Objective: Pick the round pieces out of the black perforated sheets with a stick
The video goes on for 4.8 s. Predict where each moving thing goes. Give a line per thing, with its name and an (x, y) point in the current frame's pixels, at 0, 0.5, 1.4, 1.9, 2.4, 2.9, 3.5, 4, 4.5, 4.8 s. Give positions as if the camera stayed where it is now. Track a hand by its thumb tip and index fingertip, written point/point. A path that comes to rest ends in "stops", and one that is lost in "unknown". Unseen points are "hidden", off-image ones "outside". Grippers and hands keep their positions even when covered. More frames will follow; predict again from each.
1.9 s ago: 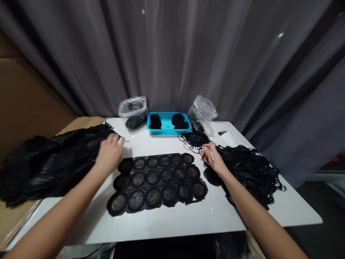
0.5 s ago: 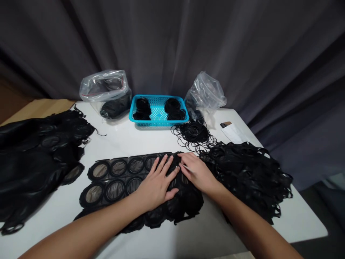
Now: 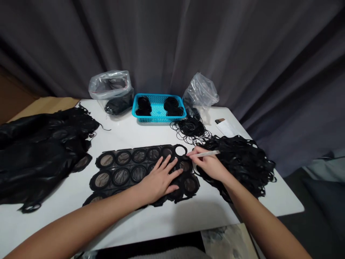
white stick: (205, 154) (201, 164) (211, 154) (209, 180) (206, 182) (228, 172) (188, 186) (196, 171) (203, 158) (182, 164)
left hand: (177, 186)/(182, 169) (175, 191)/(184, 176) (176, 191)/(184, 176) (179, 211)/(189, 194) (178, 211)/(190, 196) (178, 214)/(189, 196) (162, 224)/(173, 203) (162, 222)/(173, 203) (165, 209)/(171, 190) (162, 194)/(169, 179)
right hand: (193, 155)/(193, 159) (187, 168)/(192, 172) (202, 154)/(199, 157) (194, 183)/(195, 189) (192, 187)/(197, 192) (215, 169)/(209, 169) (176, 193)/(176, 199) (174, 200)/(170, 202) (191, 160)/(189, 163) (170, 170)/(169, 174)

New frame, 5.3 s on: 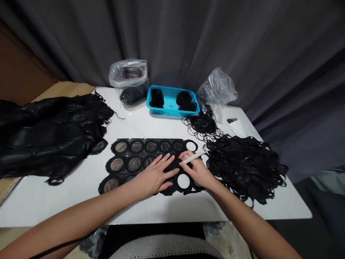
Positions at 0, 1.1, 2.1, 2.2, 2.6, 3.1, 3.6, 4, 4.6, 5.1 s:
white stick: (194, 157) (189, 141) (188, 144) (187, 145) (186, 146) (187, 143) (205, 133) (239, 123) (306, 153) (180, 142)
left hand: (171, 184)/(179, 171) (171, 169)/(176, 155) unknown
right hand: (182, 162)/(183, 166) (179, 145)/(180, 149) (178, 147)/(178, 150) (178, 148)/(176, 150) (178, 146)/(174, 148) (178, 146)/(178, 150) (192, 136)/(193, 141) (218, 118)/(224, 125) (269, 148)/(269, 150) (167, 145)/(170, 146)

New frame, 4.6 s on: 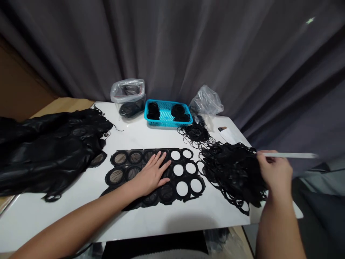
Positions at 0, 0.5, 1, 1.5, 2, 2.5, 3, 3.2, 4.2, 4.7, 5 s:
white stick: (286, 155) (177, 151) (173, 151) (189, 141) (178, 169) (177, 170) (175, 171) (168, 191) (181, 189) (176, 206) (186, 172)
left hand: (169, 179)/(171, 162) (160, 183)/(162, 165) (159, 183)/(162, 165) (159, 183)/(162, 165) (156, 201)/(164, 183) (156, 201)/(164, 183) (156, 200)/(164, 183) (155, 200)/(164, 184) (156, 225)/(167, 204) (155, 223)/(166, 205) (151, 229)/(161, 206)
right hand: (256, 153)/(256, 155) (166, 154)/(168, 155) (163, 157)/(165, 160) (181, 141)/(179, 144) (166, 175)/(168, 180) (165, 174)/(169, 179) (165, 176)/(167, 181) (166, 179)/(161, 180) (169, 196)/(173, 203) (176, 194)/(168, 195) (175, 174)/(171, 176)

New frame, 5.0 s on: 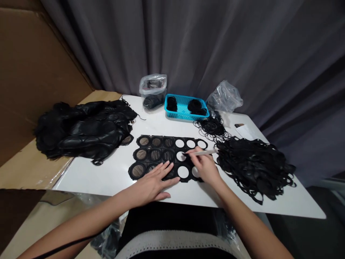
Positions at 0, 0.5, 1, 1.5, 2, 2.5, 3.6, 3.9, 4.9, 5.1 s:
white stick: (203, 153) (179, 167) (170, 190) (185, 147) (178, 151) (174, 160) (173, 143) (194, 122) (162, 136) (162, 137)
left hand: (169, 195)/(179, 179) (157, 197)/(167, 181) (157, 196)/(167, 181) (162, 179)/(167, 167) (161, 177)/(168, 163) (160, 176)/(168, 163) (161, 163)/(166, 149) (161, 163)/(165, 148) (150, 163)/(154, 150) (150, 163)/(154, 149)
right hand: (192, 154)/(189, 156) (169, 173)/(170, 177) (168, 179)/(164, 181) (180, 147)/(177, 150) (169, 155)/(169, 158) (174, 155)/(169, 157) (167, 145)/(165, 147) (184, 124)/(182, 128) (155, 141)/(156, 144) (154, 144)/(153, 146)

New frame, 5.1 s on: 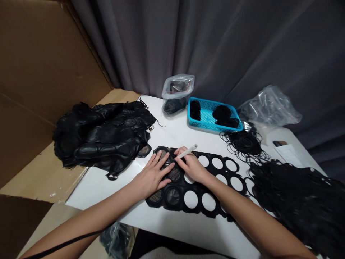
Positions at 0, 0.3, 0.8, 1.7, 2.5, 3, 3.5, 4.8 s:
white stick: (186, 152) (197, 142) (170, 148) (189, 131) (168, 168) (187, 148) (187, 167) (191, 193)
left hand: (168, 180)/(174, 164) (169, 179)/(174, 164) (159, 178)/(158, 162) (159, 177)/(158, 162) (155, 197)/(157, 183) (152, 196)/(157, 185) (168, 199)/(174, 185) (164, 227)/(172, 211)
right hand: (176, 159)/(175, 161) (190, 145)/(186, 147) (162, 153)/(161, 156) (178, 135)/(176, 140) (159, 175)/(159, 178) (177, 153)/(173, 156) (177, 174)/(177, 178) (179, 201)/(175, 203)

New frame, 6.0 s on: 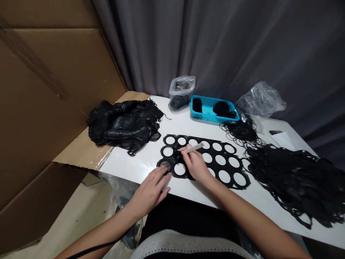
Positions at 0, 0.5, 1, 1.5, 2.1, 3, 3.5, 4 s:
white stick: (193, 148) (175, 161) (174, 161) (174, 162) (204, 143) (295, 162) (255, 157) (239, 168)
black perforated sheet: (203, 160) (203, 160) (203, 160) (203, 160) (201, 159) (195, 153) stops
left hand: (168, 187)/(172, 176) (161, 185)/(165, 176) (161, 183)/(166, 175) (161, 183)/(165, 175) (159, 179)/(163, 176) (226, 168)/(234, 161) (224, 169)/(233, 161) (223, 169)/(232, 161)
right hand: (184, 151)/(180, 153) (166, 166)/(165, 169) (166, 167)/(166, 171) (165, 168)/(166, 172) (190, 144)/(193, 149) (275, 155)/(271, 157) (240, 155)/(240, 160) (236, 159)/(232, 160)

